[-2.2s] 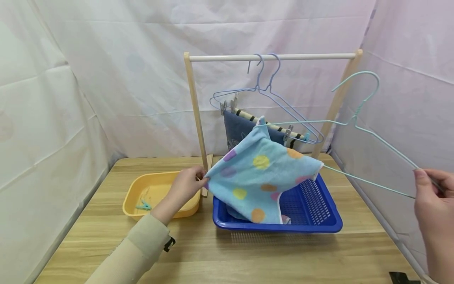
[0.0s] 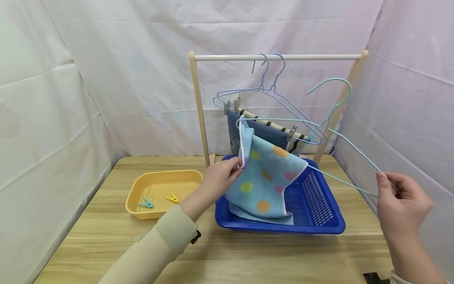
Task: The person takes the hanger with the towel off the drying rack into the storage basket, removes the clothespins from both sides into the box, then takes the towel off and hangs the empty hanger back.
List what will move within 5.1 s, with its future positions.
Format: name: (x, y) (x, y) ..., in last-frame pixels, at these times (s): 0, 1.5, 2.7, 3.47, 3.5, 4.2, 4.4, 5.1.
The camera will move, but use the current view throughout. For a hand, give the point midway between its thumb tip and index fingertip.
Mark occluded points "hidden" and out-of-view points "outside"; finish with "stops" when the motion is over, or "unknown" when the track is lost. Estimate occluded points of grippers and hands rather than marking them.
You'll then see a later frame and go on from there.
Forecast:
light blue polka-dot towel: (266, 175) (267, 202) stops
mint green wire hanger: (323, 144) (327, 130) (290, 116) (261, 108) (261, 107) (254, 103) (252, 105) (243, 109)
left hand: (242, 170) (221, 183) (188, 174) (176, 175) (175, 176) (159, 186) (164, 184) (173, 167)
right hand: (385, 176) (384, 170) (337, 158) (296, 142) (295, 142) (283, 131) (280, 130) (266, 134)

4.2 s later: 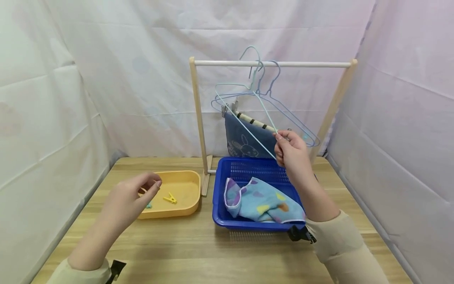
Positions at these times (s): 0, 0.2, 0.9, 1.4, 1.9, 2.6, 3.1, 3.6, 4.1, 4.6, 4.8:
mint green wire hanger: (250, 107) (249, 109) (239, 113) stops
left hand: (159, 186) (163, 184) (173, 168) (181, 162) (188, 163) (190, 163) (201, 173) (212, 178) (222, 180) stops
right hand: (277, 134) (275, 133) (262, 136) (259, 140) (264, 144) (279, 150) (291, 149) (305, 142) (305, 133) (300, 131) (300, 131)

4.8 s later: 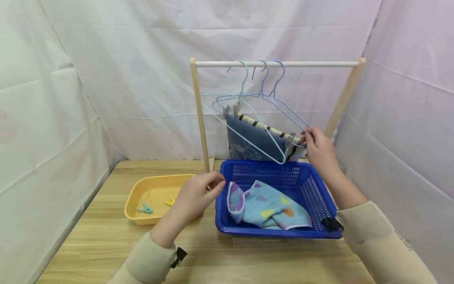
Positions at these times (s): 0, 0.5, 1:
gray clothespin: (226, 111) (226, 111) (228, 102)

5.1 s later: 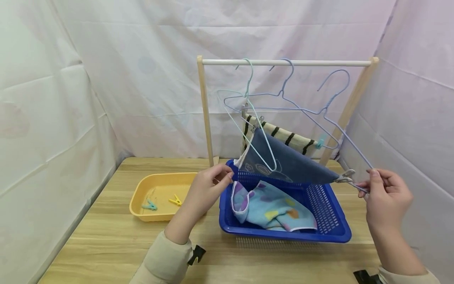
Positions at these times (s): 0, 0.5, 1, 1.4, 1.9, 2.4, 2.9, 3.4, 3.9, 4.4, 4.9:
blue wire hanger: (311, 132) (316, 142) (315, 147) (314, 149) (312, 157) (306, 167) (302, 177) (296, 181) (293, 189) (296, 192) (296, 193)
dark blue rabbit towel: (284, 161) (295, 181) (293, 187) (292, 188) (293, 196) (289, 202) (285, 205) (282, 207) (282, 209) (285, 212) (286, 209)
gray clothespin: (258, 123) (263, 134) (259, 141) (258, 144) (255, 155) (249, 164) (240, 172) (236, 182) (235, 189) (236, 194) (233, 191)
gray clothespin: (345, 177) (352, 183) (350, 189) (347, 193) (346, 202) (342, 215) (341, 224) (341, 232) (344, 238) (349, 241) (347, 229)
left hand: (232, 176) (235, 176) (232, 175) (228, 173) (226, 172) (223, 174) (226, 178) (233, 183) (236, 197) (237, 196) (234, 193)
right hand: (373, 170) (381, 178) (375, 180) (372, 184) (371, 191) (366, 205) (363, 211) (362, 218) (365, 223) (373, 228) (379, 224)

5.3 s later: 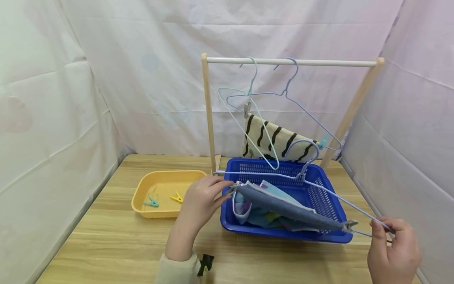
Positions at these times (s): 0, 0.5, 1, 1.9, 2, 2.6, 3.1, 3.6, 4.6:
blue wire hanger: (299, 192) (304, 188) (306, 189) (313, 186) (314, 186) (312, 173) (302, 174) stops
gray clothespin: (233, 188) (234, 187) (234, 188) (232, 187) (231, 187) (225, 181) (210, 184) (195, 187) (187, 194)
gray clothespin: (348, 226) (350, 225) (353, 228) (360, 229) (360, 229) (354, 207) (349, 206) (349, 204) (347, 201)
left hand: (231, 191) (231, 194) (231, 195) (229, 191) (228, 191) (216, 184) (202, 188) (188, 191) (183, 197)
right hand: (385, 221) (385, 219) (387, 220) (392, 221) (392, 220) (385, 208) (383, 202) (382, 200) (379, 197)

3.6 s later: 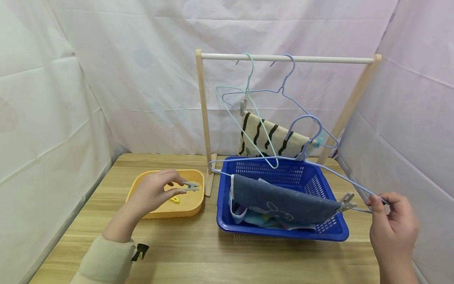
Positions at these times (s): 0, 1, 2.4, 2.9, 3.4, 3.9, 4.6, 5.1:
blue wire hanger: (298, 173) (298, 170) (290, 167) (285, 164) (284, 161) (280, 161) (271, 162) (270, 165)
dark blue rabbit towel: (282, 202) (281, 201) (278, 200) (276, 197) (275, 196) (275, 196) (285, 199) (296, 201)
gray clothespin: (190, 187) (182, 194) (182, 199) (193, 204) stops
gray clothespin: (345, 203) (344, 200) (338, 195) (336, 189) (335, 187) (332, 187) (326, 184) (324, 186)
left hand: (182, 191) (178, 197) (181, 201) (186, 198) (203, 195) (230, 192) (265, 194) (286, 189)
right hand: (379, 198) (376, 195) (370, 188) (367, 182) (366, 180) (363, 179) (355, 175) (353, 176)

